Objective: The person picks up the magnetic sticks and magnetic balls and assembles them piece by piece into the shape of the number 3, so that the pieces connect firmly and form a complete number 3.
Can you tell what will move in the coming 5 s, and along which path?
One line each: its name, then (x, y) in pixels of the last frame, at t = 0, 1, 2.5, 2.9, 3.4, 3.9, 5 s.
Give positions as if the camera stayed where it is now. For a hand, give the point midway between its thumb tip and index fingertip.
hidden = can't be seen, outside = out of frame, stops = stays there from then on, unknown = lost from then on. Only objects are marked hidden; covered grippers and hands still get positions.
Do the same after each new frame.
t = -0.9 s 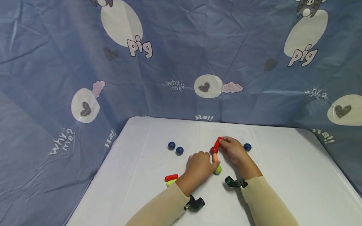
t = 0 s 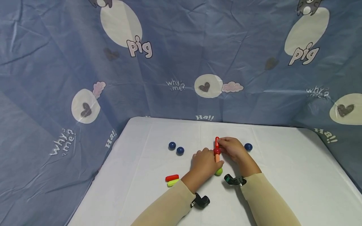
blue magnetic ball: (248, 147) hidden (232, 139) (224, 136) (219, 135) stops
right hand: (214, 141) (232, 138) (229, 138) (221, 135) (217, 135) stops

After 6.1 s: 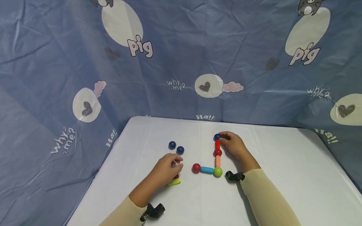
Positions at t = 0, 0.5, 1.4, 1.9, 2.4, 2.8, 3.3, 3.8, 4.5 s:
red magnetic stick: (176, 176) (176, 176) (173, 177) (170, 162) (184, 150) (193, 144) (200, 139) (207, 138) (209, 135)
left hand: (179, 163) (169, 171) (169, 177) (167, 164) (180, 150) (189, 145) (196, 140) (201, 138) (204, 135)

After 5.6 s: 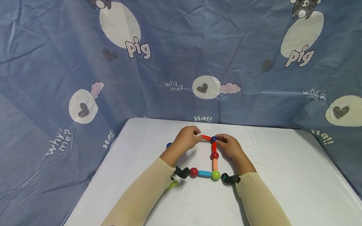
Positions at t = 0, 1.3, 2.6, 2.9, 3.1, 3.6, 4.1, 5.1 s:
blue magnetic ball: (169, 146) (169, 146) (169, 145) (170, 140) (177, 139) (187, 136) (192, 135) (197, 134)
left hand: (197, 135) (168, 141) (169, 145) (170, 140) (176, 138) (186, 134) (191, 134) (195, 133)

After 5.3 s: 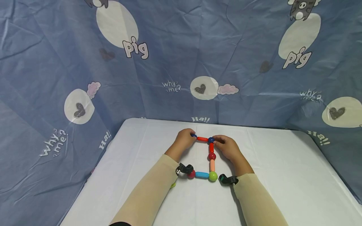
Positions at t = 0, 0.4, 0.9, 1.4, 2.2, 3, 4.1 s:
left hand: (192, 135) (191, 137) (191, 137) (191, 137) (188, 143) (168, 176) (165, 189)
right hand: (209, 140) (209, 140) (210, 141) (209, 157) stops

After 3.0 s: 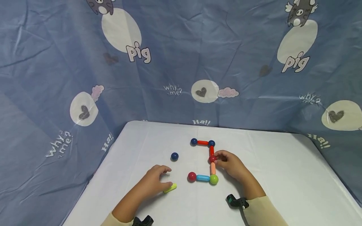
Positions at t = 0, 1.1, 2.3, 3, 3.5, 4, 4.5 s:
yellow-green magnetic stick: (170, 188) (170, 188) (184, 166) (194, 158) (199, 156) (203, 157) (203, 157)
left hand: (169, 177) (166, 190) (180, 168) (190, 160) (194, 157) (199, 157) (199, 154)

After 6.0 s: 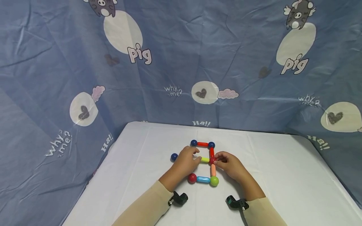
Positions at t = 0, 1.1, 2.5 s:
blue magnetic ball: (174, 158) (174, 156) (194, 159)
left hand: (196, 155) (172, 154) (192, 159)

